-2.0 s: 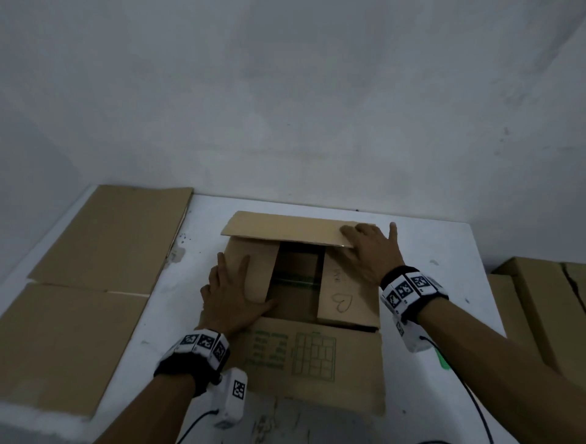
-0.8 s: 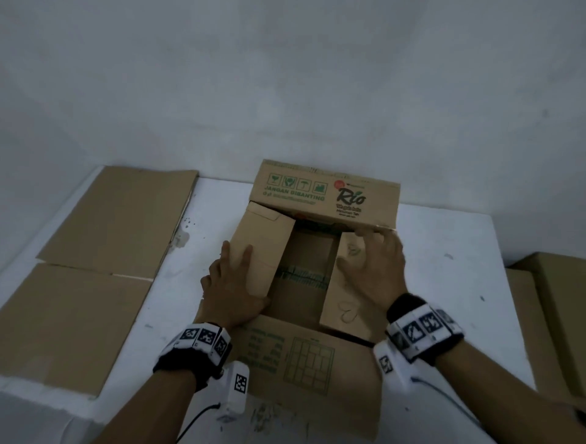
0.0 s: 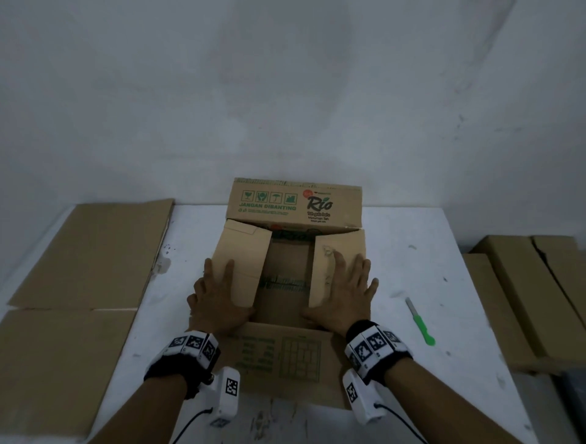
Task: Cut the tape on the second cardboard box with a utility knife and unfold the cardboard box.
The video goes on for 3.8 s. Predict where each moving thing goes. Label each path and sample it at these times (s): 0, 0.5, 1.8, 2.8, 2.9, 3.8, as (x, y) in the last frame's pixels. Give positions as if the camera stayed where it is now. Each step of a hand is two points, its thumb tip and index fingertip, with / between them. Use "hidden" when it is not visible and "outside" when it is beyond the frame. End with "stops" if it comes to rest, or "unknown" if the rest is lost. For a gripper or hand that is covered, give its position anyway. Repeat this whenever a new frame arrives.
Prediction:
cardboard box with green Rio print: (288, 293) (299, 298) (285, 295) (284, 295) (284, 297) (269, 263)
left hand: (253, 306)/(228, 259) (255, 306)/(227, 261) (187, 289)/(181, 274) (180, 303)/(156, 307) (187, 302)/(193, 316) (139, 252)/(155, 249)
right hand: (300, 307)/(339, 252) (416, 301)/(410, 292) (359, 301)/(365, 275) (367, 356)/(341, 316) (368, 344)/(341, 316) (378, 207)/(373, 232)

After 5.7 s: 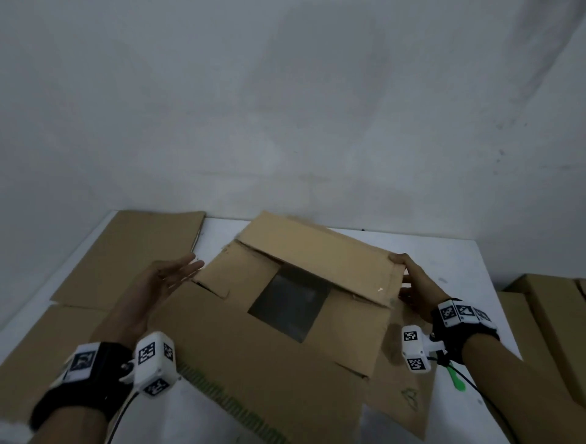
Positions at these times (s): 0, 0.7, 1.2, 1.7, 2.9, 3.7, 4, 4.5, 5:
cardboard box with green Rio print: (293, 316) hidden hidden (297, 340) (302, 339) (304, 333) (303, 337) (285, 334) (289, 334)

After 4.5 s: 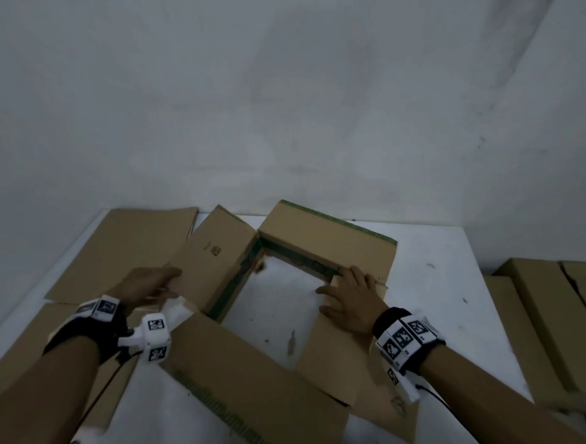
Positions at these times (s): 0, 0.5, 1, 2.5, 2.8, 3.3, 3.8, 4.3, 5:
cardboard box with green Rio print: (279, 320) (283, 321) (296, 321) (306, 308) (305, 301) (297, 277) (278, 273) (279, 285) (276, 268)
left hand: (183, 275)/(175, 280) (224, 280)/(220, 278) (223, 285)/(221, 277) (276, 247)/(262, 217) (285, 238)/(256, 218) (261, 182)/(247, 181) (191, 170)/(192, 165) (172, 189)/(185, 203) (157, 155)/(171, 170)
right hand: (321, 307)/(317, 290) (311, 325)/(312, 298) (368, 317)/(375, 295) (371, 268)/(375, 279) (373, 264)/(372, 277) (379, 237)/(379, 220) (440, 181)/(403, 178) (358, 214)/(365, 224) (366, 205)/(361, 192)

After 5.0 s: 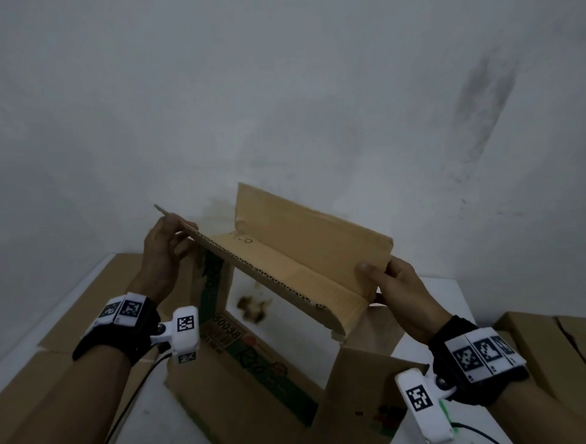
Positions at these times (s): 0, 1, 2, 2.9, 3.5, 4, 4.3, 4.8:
cardboard box with green Rio print: (279, 320) (305, 347) (334, 384) (289, 360) (286, 363) (285, 365) (286, 368) (301, 366)
left hand: (180, 215)/(188, 226) (198, 265)/(231, 271) (257, 317)/(249, 303) (257, 351)/(234, 328) (262, 343)/(235, 329) (244, 363)/(222, 345) (236, 370)/(178, 377) (237, 378)/(229, 405)
right hand: (362, 262)/(357, 250) (380, 318)/(394, 310) (426, 356)/(435, 333) (373, 339)/(404, 322) (341, 377)/(370, 349) (355, 357)/(405, 334) (363, 351)/(402, 351) (369, 349)/(369, 353)

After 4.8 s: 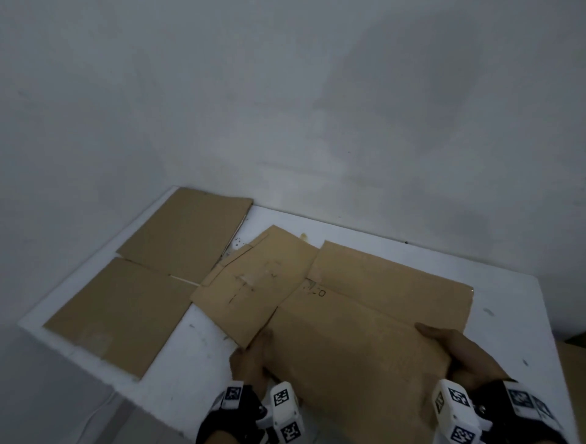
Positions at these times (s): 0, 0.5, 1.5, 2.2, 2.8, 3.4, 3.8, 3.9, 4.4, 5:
cardboard box with green Rio print: (334, 325) (337, 312) (207, 223) (120, 242) (96, 264) (117, 259) stops
left hand: (271, 320)/(261, 341) (241, 311)/(252, 316) (119, 286)/(134, 294) (56, 333)/(62, 341) (76, 362)/(63, 376) (82, 332)/(79, 356) (90, 323)/(85, 356) (92, 324)/(85, 353) (92, 319)/(68, 327) (264, 287)/(263, 278)
right hand: (413, 327)/(411, 331) (419, 298)/(411, 293) (289, 159)/(306, 154) (192, 171)/(215, 158) (157, 190)/(166, 176) (186, 250)/(218, 246) (201, 251)/(212, 247) (201, 250)/(212, 248) (206, 253)/(209, 259) (395, 309)/(393, 316)

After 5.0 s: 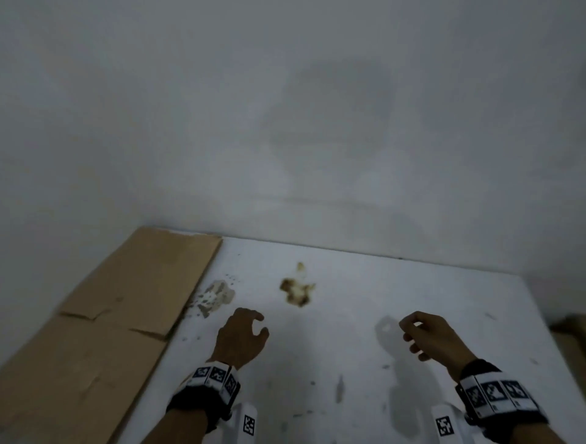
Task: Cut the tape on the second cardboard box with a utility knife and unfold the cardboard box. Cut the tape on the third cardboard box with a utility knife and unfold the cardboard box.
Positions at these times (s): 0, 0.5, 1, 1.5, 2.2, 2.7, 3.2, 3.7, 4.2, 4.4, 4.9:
plain closed cardboard box: hidden outside outside outside outside outside (540, 324) (379, 347) (376, 348) (377, 346) (389, 348)
green utility knife: hidden (503, 405) (503, 405) (503, 405) (503, 405) (503, 405) (503, 405) (503, 405) (503, 405) (502, 400) (488, 394)
left hand: (273, 328)/(269, 318) (537, 372)/(513, 361) outside outside outside outside (480, 277)/(450, 241) (336, 362)/(309, 316) (350, 349)/(311, 305) (371, 350)/(326, 304) (386, 351)/(323, 305)
right hand: (411, 330)/(411, 338) outside outside outside outside outside outside (436, 409)/(449, 387) (480, 405)/(485, 412) (485, 412)/(498, 406) (495, 412)/(500, 406)

